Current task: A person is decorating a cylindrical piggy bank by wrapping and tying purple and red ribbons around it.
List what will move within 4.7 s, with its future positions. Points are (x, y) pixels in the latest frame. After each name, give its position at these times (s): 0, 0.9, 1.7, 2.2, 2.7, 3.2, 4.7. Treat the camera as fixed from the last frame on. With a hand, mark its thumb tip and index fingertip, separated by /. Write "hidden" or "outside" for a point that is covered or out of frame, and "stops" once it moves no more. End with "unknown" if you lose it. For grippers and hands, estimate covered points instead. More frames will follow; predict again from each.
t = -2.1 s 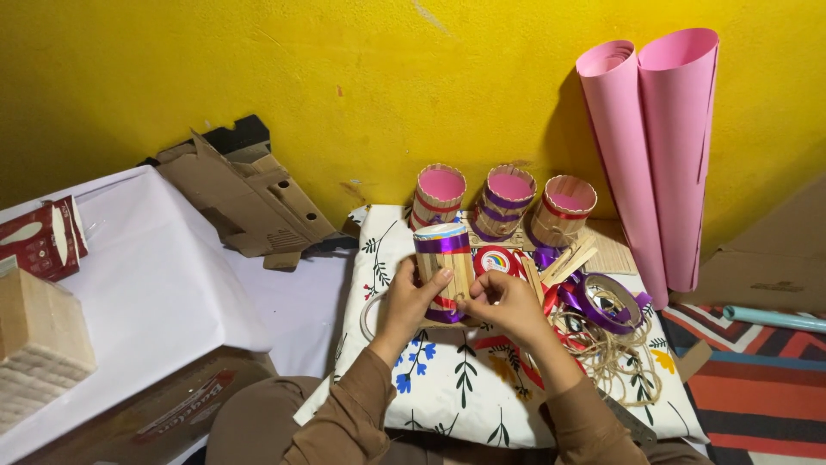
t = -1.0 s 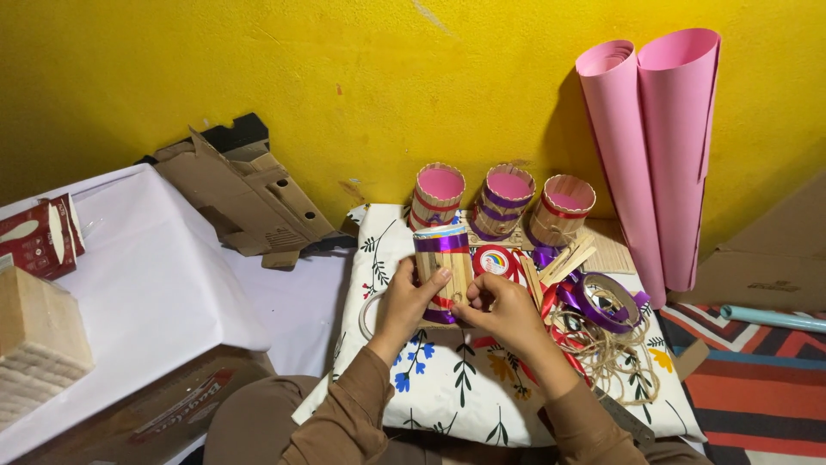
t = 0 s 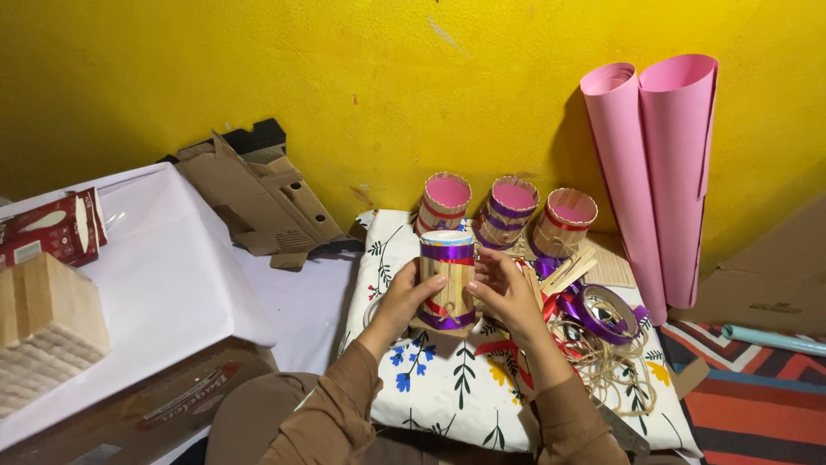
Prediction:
popsicle-stick piggy bank with white slotted lid: (447, 279) (458, 275) (457, 274) (462, 268) (459, 265) (461, 263) (467, 264)
left hand: (451, 285)/(445, 269) (465, 300)/(447, 260) (472, 299)/(450, 245) (472, 298)/(451, 238) (469, 313)/(443, 236) (448, 284)/(435, 230) (423, 291)/(423, 305)
right hand: (465, 288)/(478, 251) (464, 295)/(495, 237) (473, 291)/(499, 241) (475, 290)/(503, 240) (462, 297)/(488, 236) (466, 291)/(493, 232) (611, 287)/(621, 268)

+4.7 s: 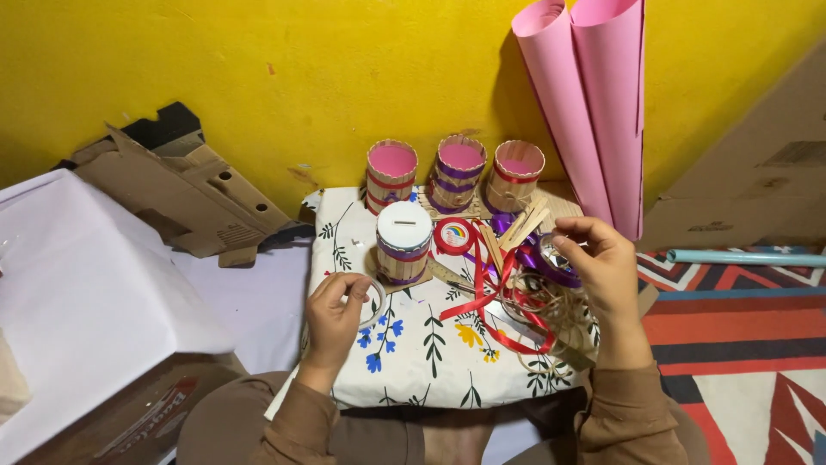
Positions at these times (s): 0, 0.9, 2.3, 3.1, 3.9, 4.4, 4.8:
white tape roll: (361, 301) (361, 301) (335, 292) (332, 293) (334, 290) (323, 295) (323, 294)
black-handled scissors: hidden hidden hidden hidden (582, 227) (547, 330) (443, 341)
purple ribbon roll: (560, 260) (560, 260) (560, 260) (543, 275) (523, 282) stops
left hand: (367, 276)/(369, 290) (347, 305)/(347, 303) (347, 318)/(344, 305) (347, 318)/(341, 308) (352, 316)/(347, 304) (343, 315)/(339, 303) (343, 317)/(339, 302)
right hand: (553, 240)/(560, 220) (570, 274)/(572, 281) (593, 301)/(581, 292) (565, 240)/(555, 249) (582, 241)/(590, 248) (555, 311)/(552, 313) (455, 342)/(453, 334)

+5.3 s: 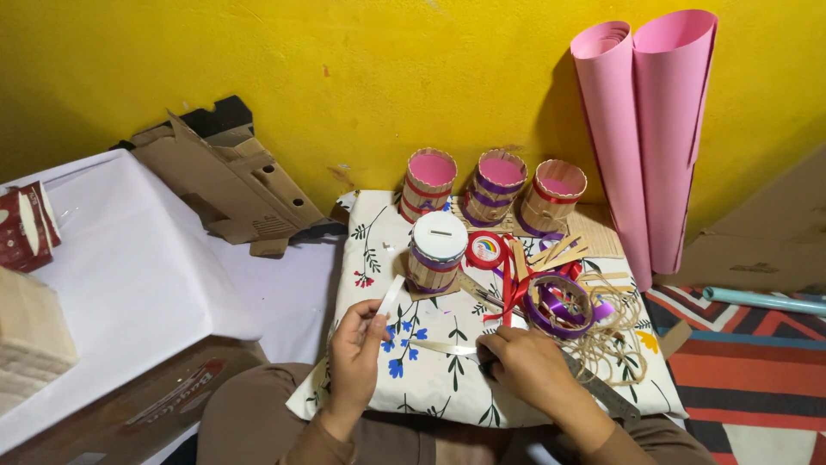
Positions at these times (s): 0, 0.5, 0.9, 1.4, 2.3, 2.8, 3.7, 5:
white tape roll: (388, 301) (397, 308) (417, 348) (446, 349) (444, 347) (456, 390) (449, 380) (448, 381)
black-handled scissors: (471, 350) (480, 355) (572, 340) (509, 366) (485, 344) (492, 334) (530, 375) (528, 379)
left hand: (381, 318)/(384, 306) (394, 328)/(390, 299) (429, 370)/(430, 343) (465, 379)/(468, 355) (462, 365)/(456, 352) (470, 373)/(476, 347) (456, 369)/(455, 338) (456, 376)/(457, 326)
right hand: (502, 364)/(484, 341) (513, 369)/(495, 349) (524, 360)/(542, 330) (483, 360)/(503, 336) (479, 358)/(481, 318) (482, 346)/(491, 311) (535, 413)/(528, 383) (546, 429)/(534, 379)

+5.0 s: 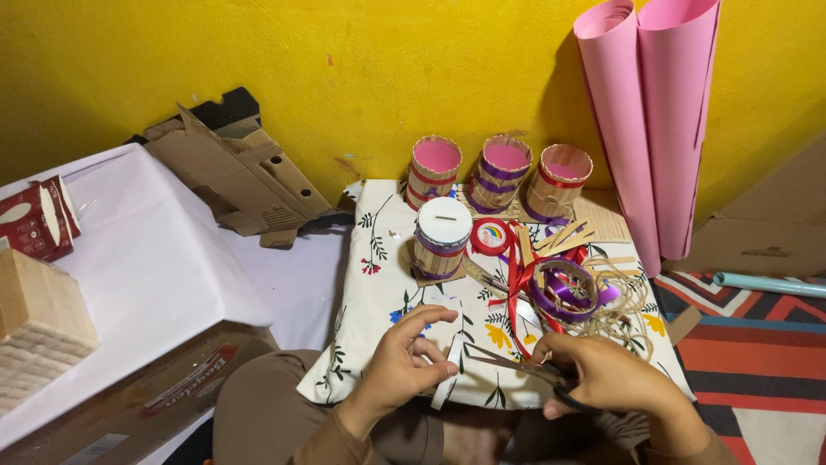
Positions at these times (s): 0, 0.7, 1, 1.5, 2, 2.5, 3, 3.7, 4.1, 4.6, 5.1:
popsicle-stick piggy bank with white slotted lid: (441, 238) (441, 238) (441, 238) (441, 238) (441, 238) (434, 263) (434, 271) (434, 270) (434, 268) (436, 261) (437, 253)
white tape roll: (448, 373) (441, 383) (439, 376) (434, 364) (439, 342) (449, 355) stops
black-handled scissors: (529, 371) (530, 311) (528, 311) (531, 332) stops
left hand: (455, 368)/(456, 319) (454, 380)/(449, 343) (449, 378)/(452, 345) (444, 377)/(456, 354) (482, 382)/(484, 347) (439, 310)/(409, 242) (452, 306)/(419, 243) (451, 302)/(421, 241) (452, 295)/(422, 241) (451, 293)/(423, 234) (449, 285)/(430, 226)
right hand: (546, 420)/(535, 370) (553, 337)/(547, 296) (549, 315)/(533, 292) (480, 333)/(482, 333) (510, 320)/(508, 315) (457, 303)/(457, 298) (450, 299)/(448, 292) (450, 300)/(449, 290) (453, 303)/(449, 288) (463, 313)/(448, 286) (468, 309)/(455, 281)

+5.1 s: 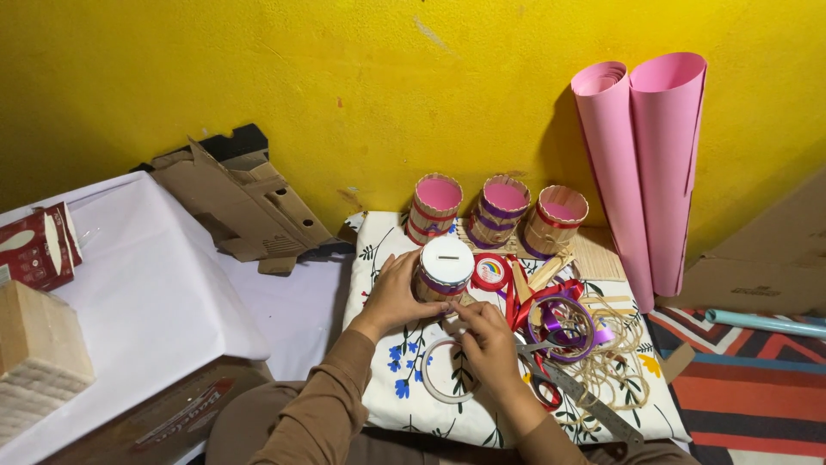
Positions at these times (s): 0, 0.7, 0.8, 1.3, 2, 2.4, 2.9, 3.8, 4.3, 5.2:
right hand: (466, 330)/(453, 302) (460, 332)/(460, 298) (457, 332)/(460, 297) (454, 334)/(460, 296) (453, 303)/(459, 294) (453, 301)/(460, 296) (451, 293)/(453, 279) (456, 298)/(456, 285) (459, 288)/(459, 281) (459, 291)/(460, 282)

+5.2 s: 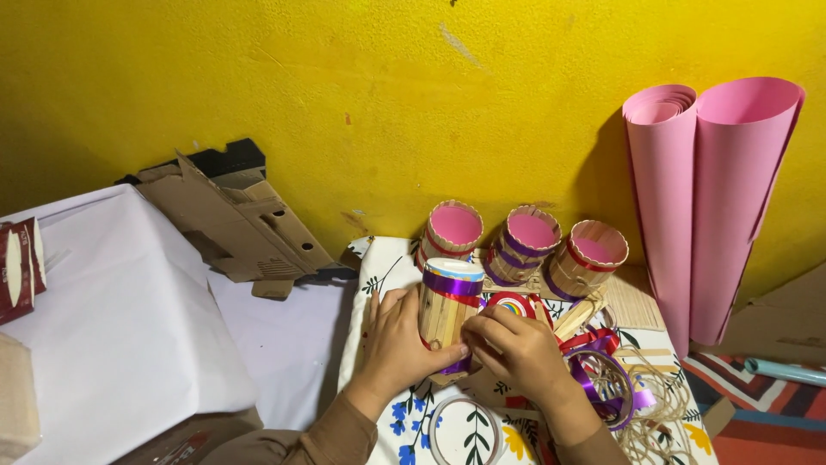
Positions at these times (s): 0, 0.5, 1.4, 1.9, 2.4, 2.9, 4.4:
popsicle-stick piggy bank with white slotted lid: (449, 316) (451, 317) (454, 310) (459, 297) (460, 298) stops

